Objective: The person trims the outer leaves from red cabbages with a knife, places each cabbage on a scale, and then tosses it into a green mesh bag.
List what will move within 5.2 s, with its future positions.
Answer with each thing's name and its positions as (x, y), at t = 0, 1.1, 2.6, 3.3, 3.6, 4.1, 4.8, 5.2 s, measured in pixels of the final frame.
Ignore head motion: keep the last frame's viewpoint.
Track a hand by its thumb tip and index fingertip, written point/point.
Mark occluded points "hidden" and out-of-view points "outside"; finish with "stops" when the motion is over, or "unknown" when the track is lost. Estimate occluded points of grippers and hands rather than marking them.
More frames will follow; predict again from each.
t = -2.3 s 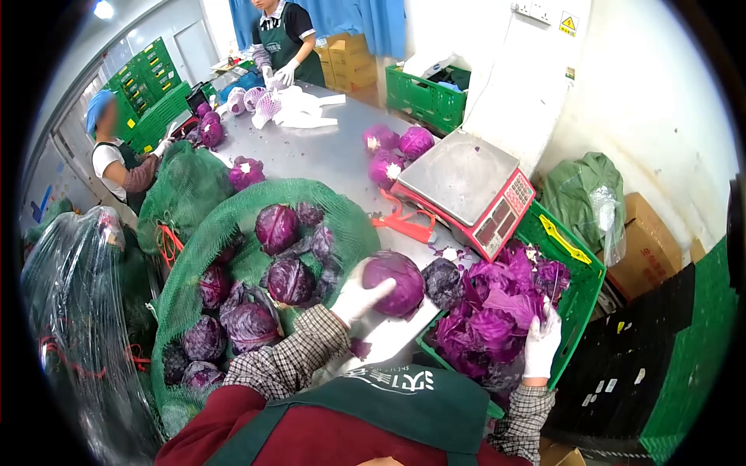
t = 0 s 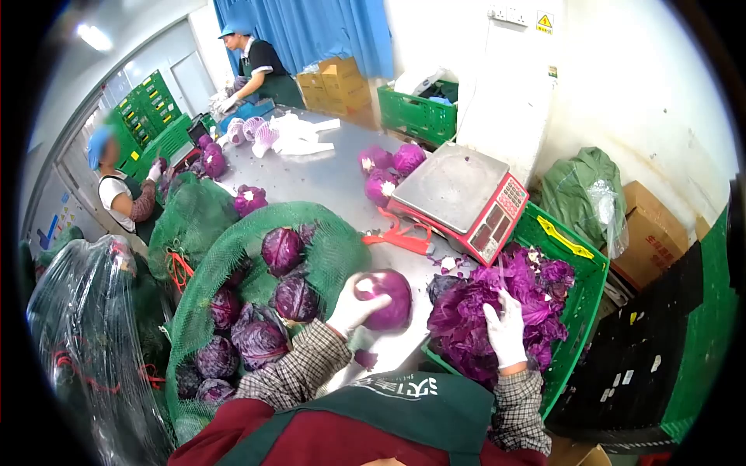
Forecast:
large red cabbage: (384, 299) (383, 318) (408, 335) (417, 333) (396, 320) (417, 313) (406, 315) (382, 315)
knife with wooden handle: (502, 285) (485, 291) hidden (427, 287) (481, 267) (441, 289) (474, 281) (463, 287)
left hand: (385, 300)/(369, 274) (382, 345)/(360, 294) (406, 368)/(391, 298) (409, 363)/(397, 292) (396, 330)/(364, 292) (415, 338)/(402, 279) (400, 345)/(389, 287) (386, 344)/(364, 286)
right hand: (491, 304)/(494, 294) (470, 308)/(474, 302) (468, 304)/(482, 280) (431, 291)/(431, 282) (465, 283)/(471, 263) (428, 311)/(436, 291) (476, 298)/(478, 280) (460, 308)/(466, 288)

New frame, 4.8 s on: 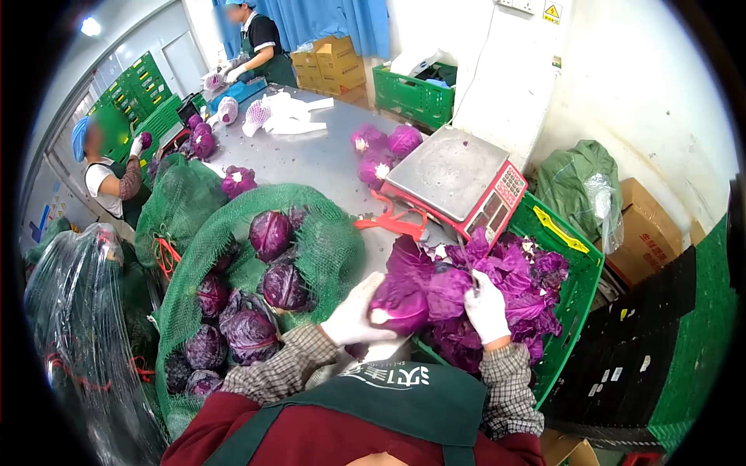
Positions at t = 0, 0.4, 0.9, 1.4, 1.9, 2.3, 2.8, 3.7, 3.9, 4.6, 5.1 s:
large red cabbage: (399, 305) (374, 304) (355, 277) (243, 152) (271, 162) (270, 168) stops
red cabbage: (270, 234) (270, 234) (270, 234) (270, 234) (270, 234) (270, 234) (265, 226) (392, 308) (394, 308) (402, 298) (382, 313)
knife with wooden handle: (471, 273) (460, 279) (444, 288) (409, 282) (411, 285) (407, 281) (406, 278) (419, 317) (411, 302) (416, 292) (413, 296)
left hand: (394, 339)/(382, 276) (379, 336)/(356, 275) (315, 256)/(356, 251) (204, 156)/(233, 149) (274, 164)/(252, 147) (272, 167)/(254, 146) (280, 232)/(242, 219) (389, 338)/(385, 274) (395, 337)/(383, 271) (403, 325)/(377, 270) (389, 342)/(362, 284)
right hand: (473, 290)/(475, 272) (456, 301)/(463, 280) (430, 304)/(427, 290) (400, 307)/(399, 302) (403, 314)/(402, 308) (401, 305)/(401, 299) (399, 313)/(399, 307) (421, 338)/(424, 326) (417, 342)/(422, 332) (424, 310)/(429, 306) (408, 317)/(408, 310)

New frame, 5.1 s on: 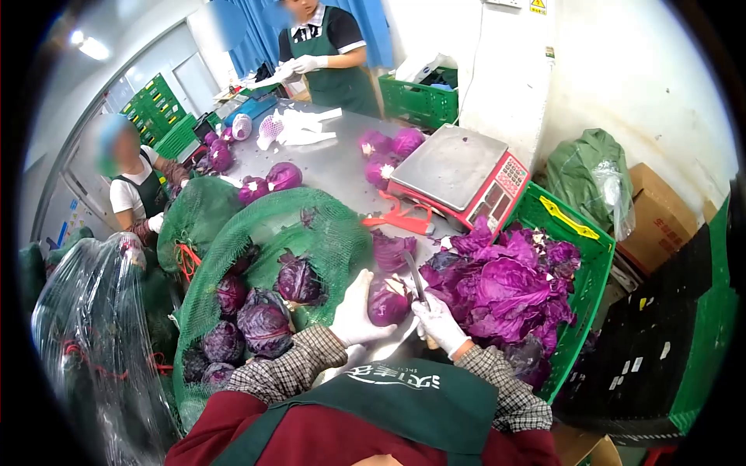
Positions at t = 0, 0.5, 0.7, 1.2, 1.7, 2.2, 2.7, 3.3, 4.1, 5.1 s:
red cabbage: (387, 301) (403, 292) (407, 292) (362, 304) (412, 297) (417, 298) (374, 297) (389, 289) (397, 295) (412, 293)
knife with wooden handle: (417, 284) (415, 281) (416, 274) (511, 266) (432, 268) (445, 270) (549, 251) (404, 272) (414, 261) (421, 274)
left hand: (394, 328)/(367, 273) (414, 316)/(388, 261) (417, 315)/(392, 262) (362, 321)/(344, 279) (407, 325)/(403, 269) (418, 322)/(402, 274) (368, 316)/(356, 274) (382, 295)/(384, 257) (383, 310)/(394, 253) (420, 313)/(404, 258)
right hand: (413, 305)/(414, 298) (418, 301)/(422, 277) (422, 296)/(426, 278) (503, 283)/(500, 289) (436, 298)/(440, 277) (445, 283)/(445, 277) (530, 270)/(544, 260) (408, 299)/(408, 287) (407, 286)/(412, 273) (428, 302)/(430, 282)

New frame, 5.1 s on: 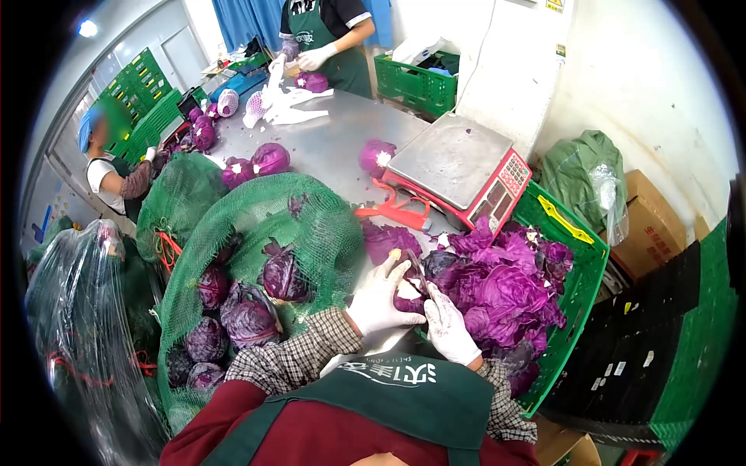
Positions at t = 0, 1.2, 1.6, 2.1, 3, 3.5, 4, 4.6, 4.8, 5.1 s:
red cabbage: (409, 296) (390, 295) (398, 294) (411, 298) (371, 305) (372, 314) (400, 322) (371, 299) (383, 303) (382, 299)
knife with wooden handle: (421, 277) (423, 276) (410, 283) (428, 281) (410, 279) (486, 268) (405, 293) (504, 287) (442, 281) (420, 279)
left hand: (418, 320)/(403, 259) (388, 327)/(368, 261) (404, 327)/(380, 262) (420, 323)/(399, 267) (365, 338)/(355, 276) (377, 338)/(359, 285) (403, 346)/(394, 288) (365, 293)/(365, 277) (368, 276)/(386, 287) (376, 305)/(357, 274)
right hand: (427, 308)/(429, 287) (418, 299)/(422, 286) (419, 308)/(425, 285) (430, 300)/(434, 285) (404, 316)/(415, 283) (463, 291)/(472, 283) (407, 311)/(414, 302) (489, 302)/(503, 288) (427, 310)/(437, 285) (409, 305)/(411, 286)

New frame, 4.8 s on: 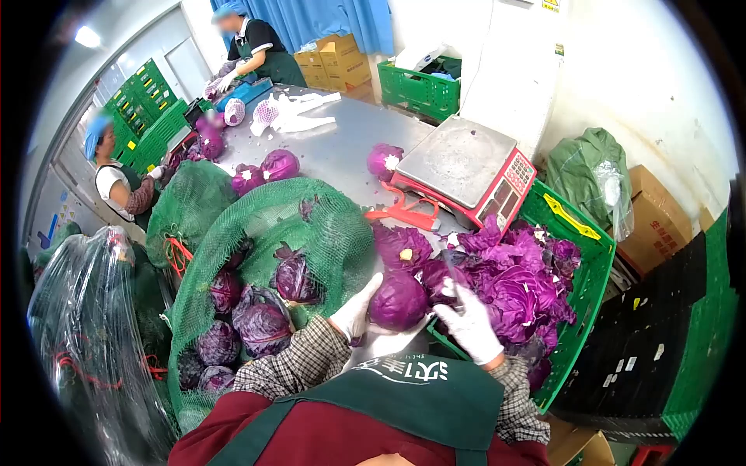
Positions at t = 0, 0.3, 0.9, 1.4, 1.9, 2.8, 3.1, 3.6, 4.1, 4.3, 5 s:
red cabbage: (396, 301) (394, 298) (392, 286) (402, 287) (379, 303) (397, 298) (401, 296) (388, 300) (398, 298) (401, 298) (411, 295)
knife with wooden handle: (453, 277) (432, 276) (430, 276) (415, 276) (444, 269) (393, 288) (442, 276) (519, 252) (421, 287) (422, 288) (414, 285)
left hand: (381, 273)/(398, 286) (389, 303)/(370, 274) (399, 306)/(373, 260) (413, 315)/(388, 261) (379, 323)/(355, 276) (376, 274)/(398, 283) (379, 277)/(397, 281) (370, 295)/(393, 262) (402, 328)/(378, 268) (410, 328)/(381, 273) (423, 316)/(398, 272)
right hand: (439, 306)/(449, 282) (422, 301)/(423, 284) (428, 300)/(427, 280) (422, 300)/(425, 285) (441, 308)/(443, 285) (395, 315)/(403, 295) (435, 294)/(436, 287) (491, 285)/(500, 268) (412, 318)/(420, 293) (416, 319)/(423, 295) (419, 316)/(417, 296)

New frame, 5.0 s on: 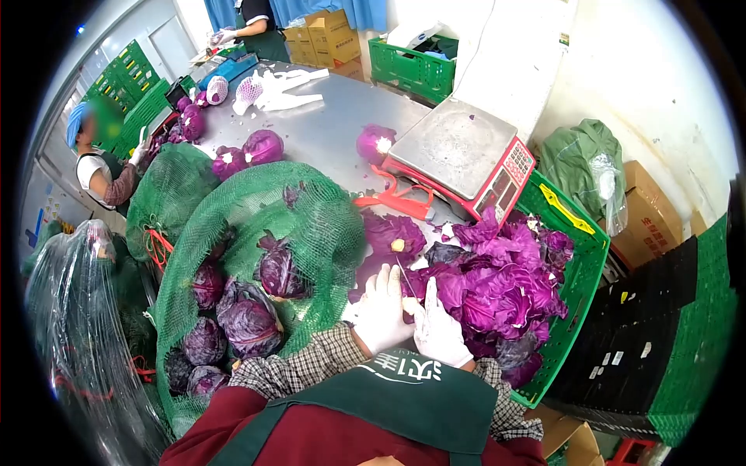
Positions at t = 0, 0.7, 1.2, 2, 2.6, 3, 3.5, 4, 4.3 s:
red cabbage: (406, 294) (374, 298) (400, 296) (396, 289) (329, 267) (338, 231) (382, 166) (434, 124) (433, 117)
knife with wooden handle: (409, 283) (455, 267) (430, 293) (489, 254) (504, 233) (436, 222) (554, 240) (458, 289) (450, 281)
left hand: (418, 316)/(392, 269) (375, 308)/(364, 276) (406, 322)/(380, 269) (396, 321)/(374, 269) (295, 256)/(341, 244) (301, 220)/(343, 207) (370, 156)/(379, 152) (440, 119)/(413, 106) (424, 112)/(400, 104)
right hand: (414, 316)/(412, 295) (456, 317)/(460, 288) (433, 309)/(443, 284) (477, 275)/(478, 277) (500, 262)/(507, 242) (421, 254)/(432, 223) (530, 267)/(541, 252) (443, 325)/(441, 309) (440, 311)/(434, 299)

